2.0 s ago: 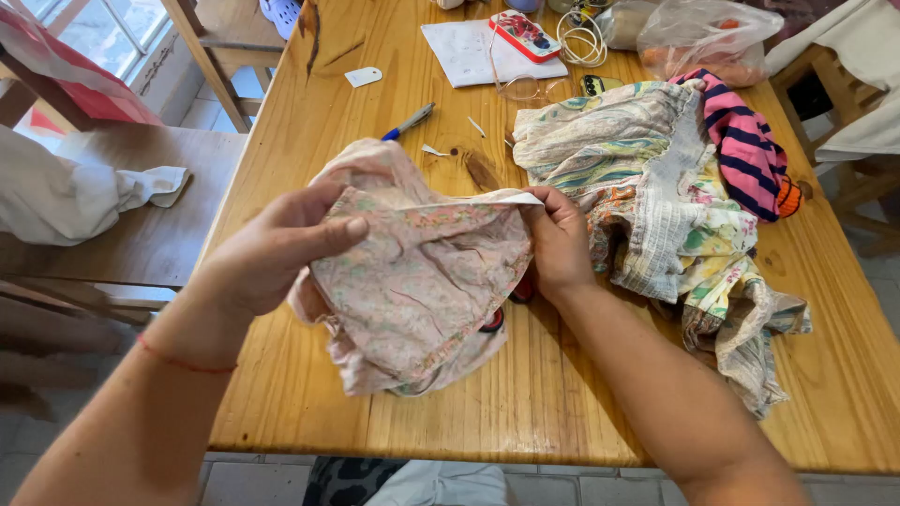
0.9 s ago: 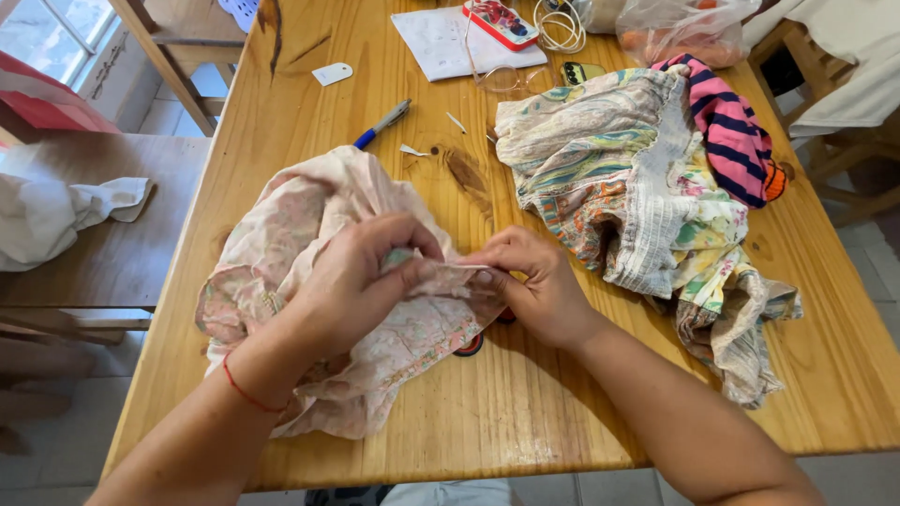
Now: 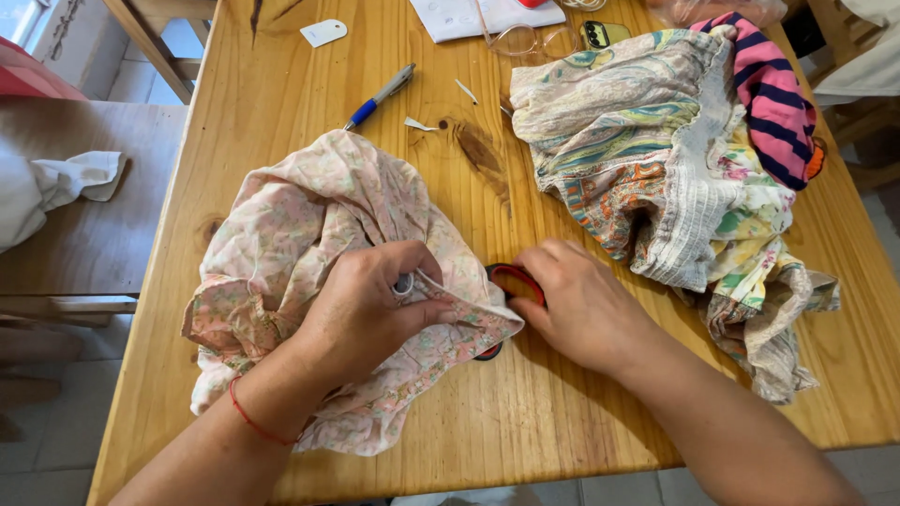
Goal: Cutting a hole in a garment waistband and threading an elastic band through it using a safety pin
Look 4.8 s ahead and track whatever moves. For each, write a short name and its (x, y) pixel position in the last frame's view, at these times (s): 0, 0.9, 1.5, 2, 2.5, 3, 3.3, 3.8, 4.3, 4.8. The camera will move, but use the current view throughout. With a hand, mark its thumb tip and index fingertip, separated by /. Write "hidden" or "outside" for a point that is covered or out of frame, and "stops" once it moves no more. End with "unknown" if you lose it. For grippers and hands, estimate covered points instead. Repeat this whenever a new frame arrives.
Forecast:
black and red scissors: (503, 288) (497, 217) (579, 145) (547, 185) (510, 245) (527, 243) (534, 247) (502, 276) (496, 293) (499, 289)
left hand: (447, 305)/(438, 286) (452, 304)/(453, 289) (453, 305)/(453, 282) (448, 292)/(451, 281) (458, 291)/(463, 279) (452, 302)/(455, 282) (443, 289)/(451, 279) (439, 290)/(444, 279) (446, 294)/(444, 287) (442, 294)/(443, 273)
right hand: (518, 303)/(514, 267) (556, 229)/(562, 220) (564, 193)/(550, 183) (537, 265)/(521, 224) (479, 318)/(486, 284) (492, 296)/(502, 276) (495, 298)/(505, 282) (510, 318)/(537, 275) (511, 336)/(541, 296) (519, 321)/(556, 302)

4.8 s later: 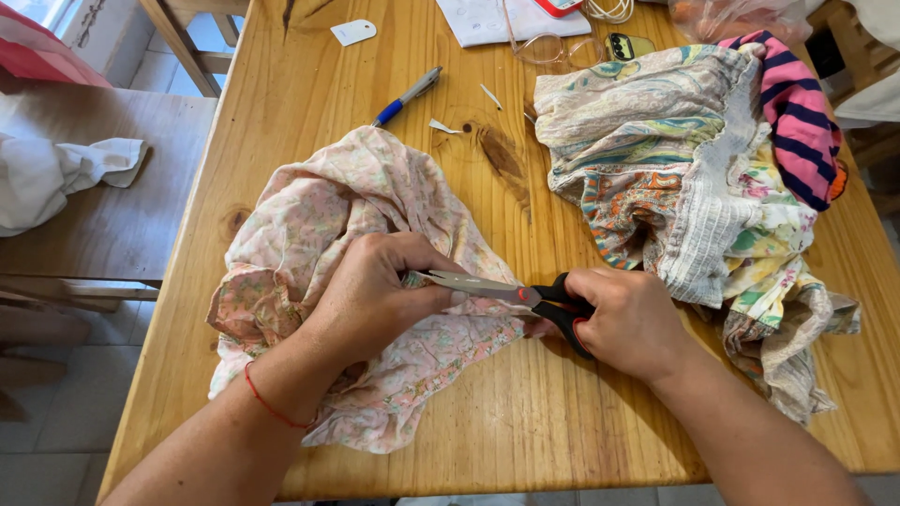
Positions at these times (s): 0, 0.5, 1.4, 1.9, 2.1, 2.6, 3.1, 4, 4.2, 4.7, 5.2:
black and red scissors: (520, 294) (516, 298) (520, 295) (521, 295) (517, 297) (520, 296) (519, 296) (548, 273) (546, 276) (531, 285) (525, 289)
left hand: (463, 296)/(465, 275) (460, 308)/(468, 287) (459, 297)/(460, 281) (452, 297)/(456, 282) (456, 302)/(457, 282) (461, 290)/(459, 275) (462, 298)/(458, 282) (379, 260)/(386, 263) (392, 248)/(415, 240) (434, 271)/(455, 265) (452, 280)/(457, 271)
right hand: (535, 328)/(573, 310) (526, 332)/(561, 308) (533, 328)/(574, 307) (528, 329)/(569, 310) (522, 331)/(565, 309) (529, 337)/(570, 308) (525, 333)/(568, 311) (549, 308)/(606, 298) (545, 313)/(599, 300) (543, 316)/(585, 304) (537, 322)/(577, 306)

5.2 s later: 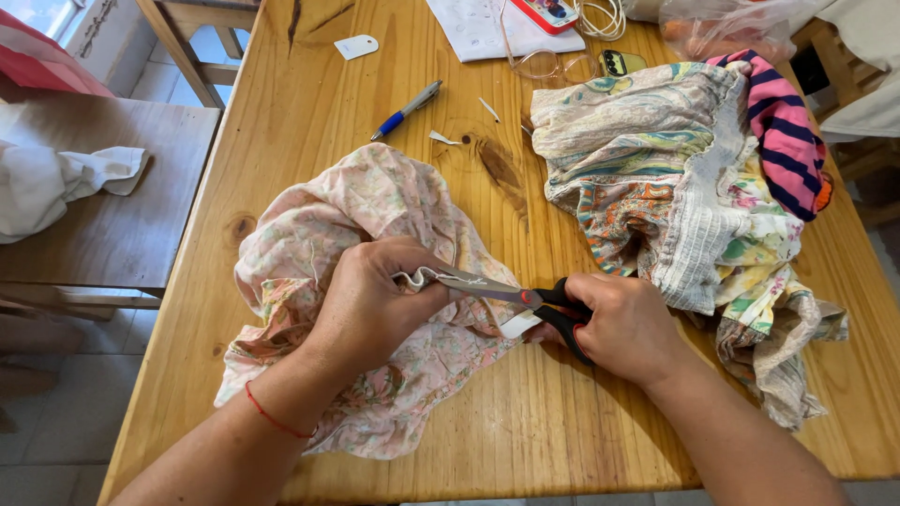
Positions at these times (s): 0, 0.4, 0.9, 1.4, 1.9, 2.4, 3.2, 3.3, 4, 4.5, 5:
left hand: (453, 287)/(458, 278) (458, 294)/(456, 288) (464, 304)/(462, 296) (460, 296)/(462, 287) (459, 295)/(462, 289) (462, 302)/(463, 297) (462, 306)/(462, 301) (463, 307)/(463, 303) (462, 307)/(464, 298) stops
right hand: (535, 329)/(574, 313) (526, 348)/(568, 315) (526, 349)/(562, 317) (527, 338)/(566, 315) (528, 340)/(568, 315) (521, 347)/(561, 319) (510, 352)/(553, 319) (510, 352)/(555, 317) (519, 345)/(561, 320) (527, 341)/(564, 317) (517, 347)/(557, 319)

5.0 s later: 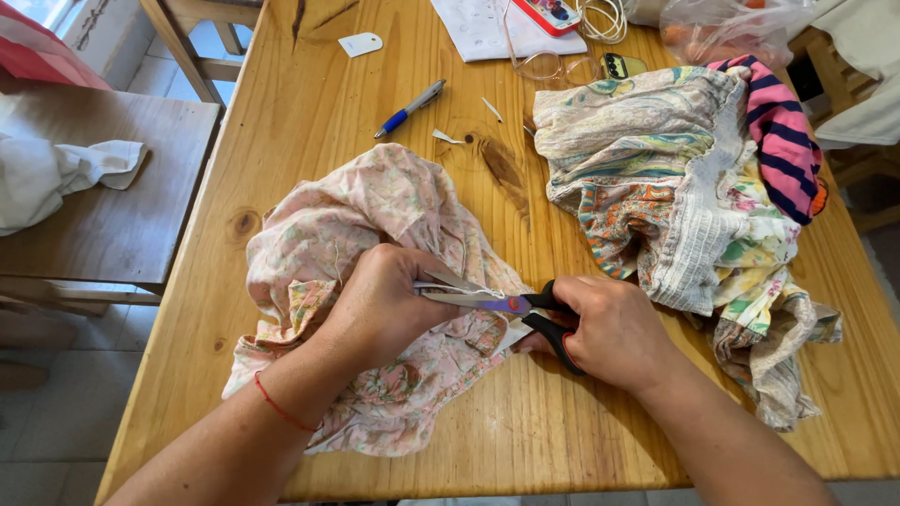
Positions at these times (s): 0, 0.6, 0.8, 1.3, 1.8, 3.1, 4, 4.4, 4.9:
black and red scissors: (512, 304) (530, 288) (533, 288) (522, 301) (523, 301) (520, 302) stops
left hand: (464, 309)/(465, 292) (390, 269)/(410, 267) (447, 293)/(442, 256) (465, 299)/(465, 283) (468, 301)/(471, 287) (467, 296)/(470, 283) (462, 305)/(468, 298) (457, 292)/(459, 282) (466, 309)/(461, 300)
right hand: (518, 346)/(558, 318) (535, 328)/(583, 309) (535, 330)/(588, 310) (526, 346)/(563, 318) (526, 338)/(564, 319) (522, 343)/(562, 317) (518, 347)/(559, 318) (526, 338)/(565, 316) (520, 342)/(560, 317)

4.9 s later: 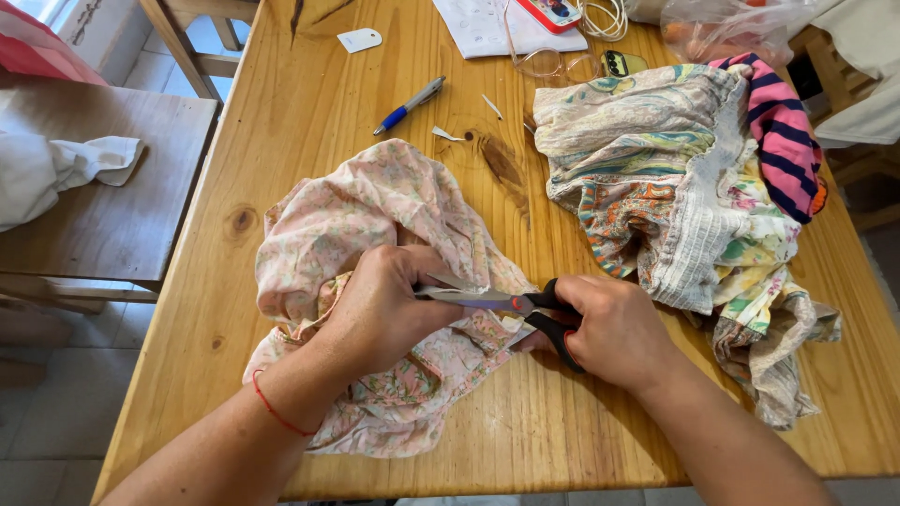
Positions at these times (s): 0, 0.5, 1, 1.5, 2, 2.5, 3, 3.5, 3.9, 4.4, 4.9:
pink floral garment: (378, 291) (379, 290) (380, 291) (381, 299) (397, 295) (402, 303) (401, 330) (416, 306) (372, 304) (380, 306) (367, 300)
black and red scissors: (515, 302) (514, 302) (511, 305) (530, 233) (544, 197) (582, 193) (581, 185) (562, 218) (562, 232) (565, 235) (555, 247)
left hand: (466, 308)/(462, 299) (467, 309)/(457, 304) (466, 312)/(458, 301) (468, 297)/(449, 259) (429, 397)/(408, 350) (244, 375)/(251, 363) (382, 325)/(371, 318) (389, 187)/(404, 180) (501, 291)/(490, 246) (477, 251)/(478, 243) (514, 305)/(513, 285)
right hand: (520, 341)/(561, 316) (519, 346)/(560, 315) (516, 350)/(554, 318) (492, 321)/(493, 287) (510, 259)/(521, 254) (543, 252)/(550, 250) (548, 253)/(551, 248) (526, 288)/(537, 283) (533, 300)/(544, 292) (540, 299)/(542, 288) (531, 306)/(534, 293)

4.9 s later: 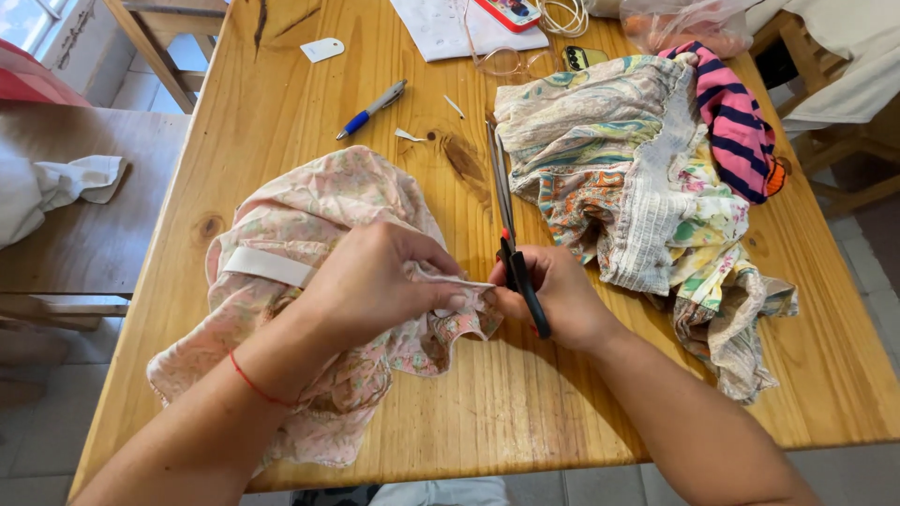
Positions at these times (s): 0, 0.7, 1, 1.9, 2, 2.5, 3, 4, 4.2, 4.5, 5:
pink floral garment: (323, 295) (322, 298) (319, 297) (326, 292) (325, 293) (323, 299) (335, 300) (338, 300) stops
black and red scissors: (508, 236) (489, 248) (489, 257) (503, 294) (505, 294) (531, 236) (558, 204) (572, 204) (569, 212) stops
left hand: (461, 292)/(462, 273) (460, 301)/(460, 286) (452, 292)/(454, 278) (447, 291)/(446, 278) (443, 290)/(449, 278) (422, 267)/(463, 254) (404, 288)/(459, 245) (390, 257)/(402, 244) (381, 259)/(387, 245) (384, 252)/(375, 249) (400, 252)/(383, 253)
right hand: (488, 294)/(491, 282) (464, 307)/(471, 292) (467, 312)/(479, 298) (516, 327)/(547, 308) (520, 322)/(552, 312) (483, 308)/(493, 272) (505, 253)/(517, 245) (523, 257)/(535, 245) (522, 264)/(534, 251) stops

